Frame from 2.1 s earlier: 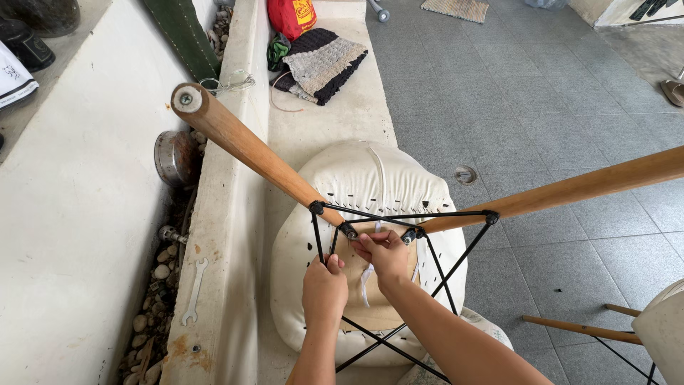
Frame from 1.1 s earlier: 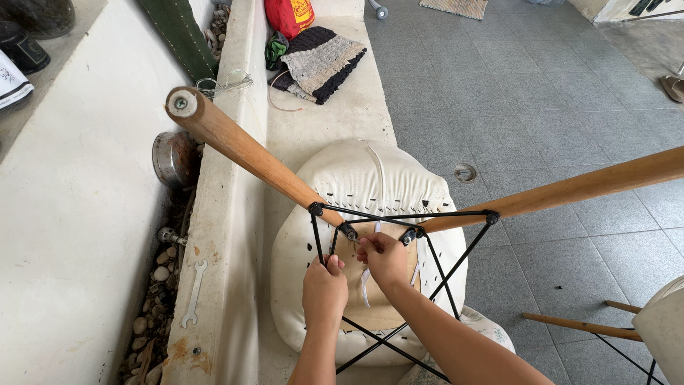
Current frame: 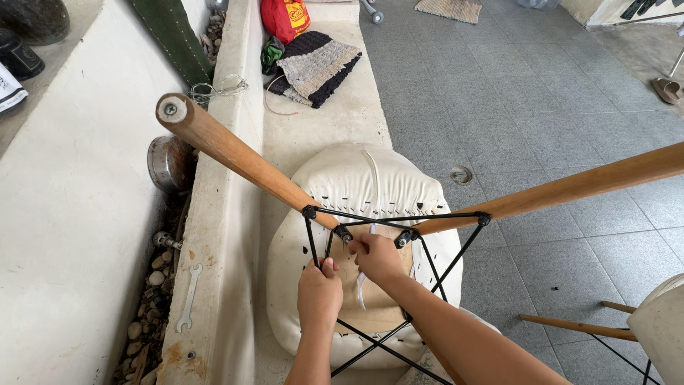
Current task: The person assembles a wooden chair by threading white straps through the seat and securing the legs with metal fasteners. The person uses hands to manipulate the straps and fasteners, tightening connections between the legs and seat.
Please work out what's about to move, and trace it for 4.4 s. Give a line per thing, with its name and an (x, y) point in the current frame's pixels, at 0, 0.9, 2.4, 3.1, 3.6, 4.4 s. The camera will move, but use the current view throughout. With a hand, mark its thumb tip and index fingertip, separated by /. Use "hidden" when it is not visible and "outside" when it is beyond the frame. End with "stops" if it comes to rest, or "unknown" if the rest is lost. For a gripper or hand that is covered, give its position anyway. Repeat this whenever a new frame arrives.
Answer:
right hand: (352, 244)/(354, 254) (362, 242)/(350, 232) (356, 238)/(349, 235) (358, 240)/(357, 232) (359, 238)/(348, 231) (360, 235)/(356, 233)

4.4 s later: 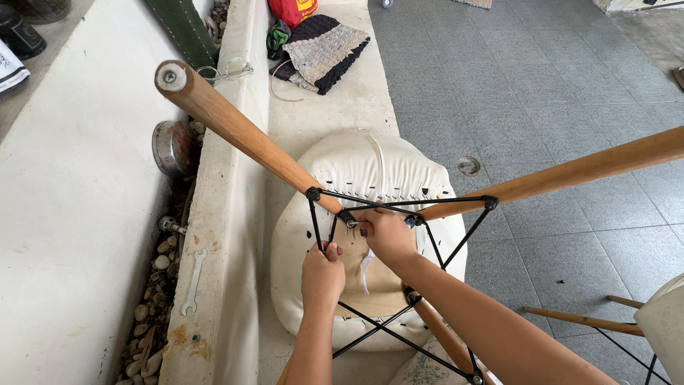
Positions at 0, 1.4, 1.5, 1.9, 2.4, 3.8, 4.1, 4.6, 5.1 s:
right hand: (364, 223)/(361, 221) (361, 232)/(363, 229) (361, 231)/(362, 228) (358, 238)/(361, 233) (350, 238)/(353, 241) (371, 243)/(359, 226) (364, 233)/(356, 226) (365, 231)/(364, 223) (355, 239)/(357, 243)

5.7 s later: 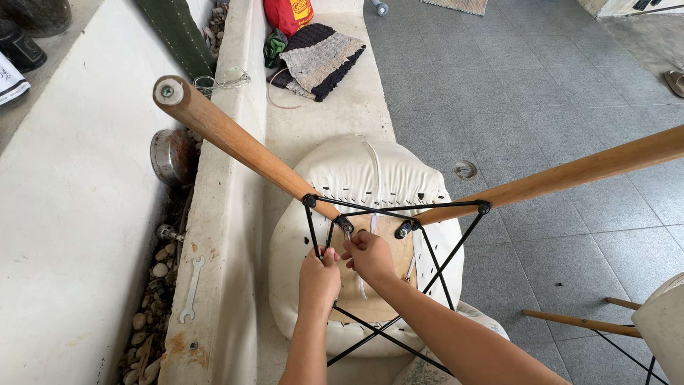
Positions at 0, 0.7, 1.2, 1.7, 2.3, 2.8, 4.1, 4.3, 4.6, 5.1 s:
small metal hex key: (348, 237) (349, 236) (348, 237) (349, 236) (351, 235) (353, 235) (348, 236) (348, 237) (350, 237) (364, 244)
right hand: (346, 243)/(348, 248) (345, 242)/(347, 248) (344, 240)/(340, 249) (347, 250)/(354, 249) (371, 235)/(362, 223) (355, 244)/(362, 244) (341, 240)/(340, 249) (342, 238)/(339, 247) (344, 240)/(346, 252) (376, 234)/(376, 227)

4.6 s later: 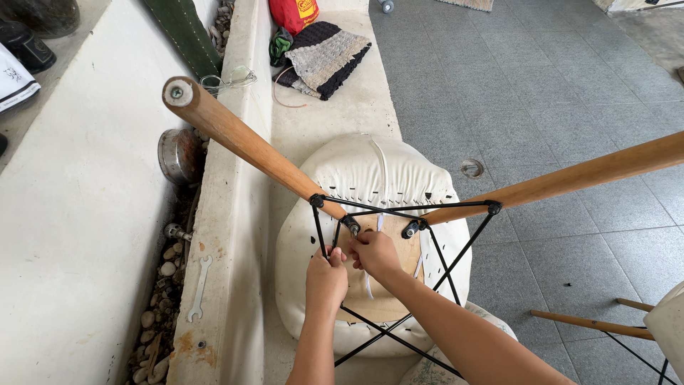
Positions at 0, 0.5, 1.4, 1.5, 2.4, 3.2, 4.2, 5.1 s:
white padded chair with wooden legs and black braces: (376, 241) (375, 240) (385, 245) (385, 245) (383, 251) (443, 314) (448, 293) (407, 239)
small metal hex key: (356, 236) (370, 243) (401, 259) (441, 274) hidden hidden hidden (543, 315)
left hand: (336, 249)/(342, 260) (336, 248)/(341, 259) (342, 244)/(312, 239) (346, 251)/(319, 254) (400, 337)/(394, 328) (500, 345)/(453, 333) outside (485, 365)/(474, 349)
right hand: (349, 239)/(352, 251) (382, 233)/(382, 226) (406, 271)/(399, 260) (440, 283)/(439, 274) (444, 342)/(455, 325) (589, 301)/(583, 291) outside (551, 309)/(537, 309)

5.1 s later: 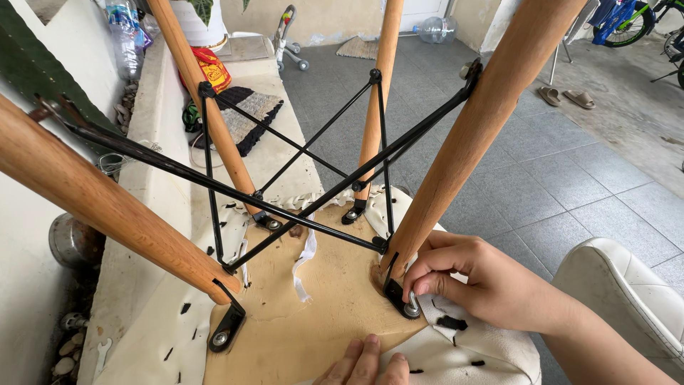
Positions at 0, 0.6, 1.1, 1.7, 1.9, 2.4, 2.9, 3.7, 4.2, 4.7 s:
small metal hex key: (413, 297) (412, 299) (411, 302) (414, 298) (415, 291) (415, 281) hidden hidden (423, 280) (422, 271)
left hand: (401, 368)/(391, 355) (390, 364)/(379, 357) (394, 374)/(382, 361) (390, 382)/(381, 363) (394, 376)/(384, 360) (384, 365)/(378, 352) (382, 362)/(380, 353) (378, 367)/(376, 347) (387, 352)/(375, 345) (379, 357)/(375, 344)
right hand: (415, 289)/(408, 293) (419, 300)/(402, 298) (420, 301)/(405, 300) (449, 294)/(411, 291) (447, 286)/(411, 284) (451, 283)/(406, 276) (422, 302)/(434, 288) (419, 289)/(449, 300) (476, 281)/(451, 277) (444, 282)/(432, 277)

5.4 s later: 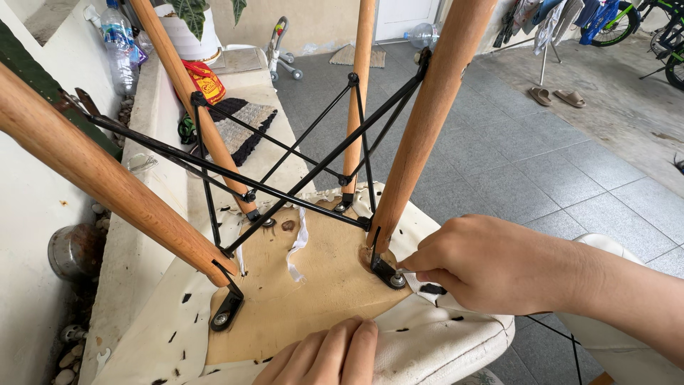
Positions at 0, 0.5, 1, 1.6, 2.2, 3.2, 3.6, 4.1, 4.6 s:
small metal hex key: (402, 272) (404, 264) (398, 264) (400, 268) (404, 267) (420, 259) (406, 259) (415, 258) (404, 261)
left hand: (365, 341)/(360, 321) (363, 329)/(358, 316) (359, 329)/(355, 317) (362, 332)/(357, 327) (378, 342)/(366, 328) (370, 382)/(357, 321) (383, 374)/(353, 307) (348, 333)/(347, 322) (346, 332)/(341, 340)
right hand: (417, 280)/(417, 283) (414, 265)/(425, 277) (442, 281)/(410, 258) (443, 282)/(416, 275) (428, 280)/(407, 270) (450, 269)/(435, 266) (421, 264)/(400, 258) (424, 260)/(413, 257) (427, 254)/(406, 256)

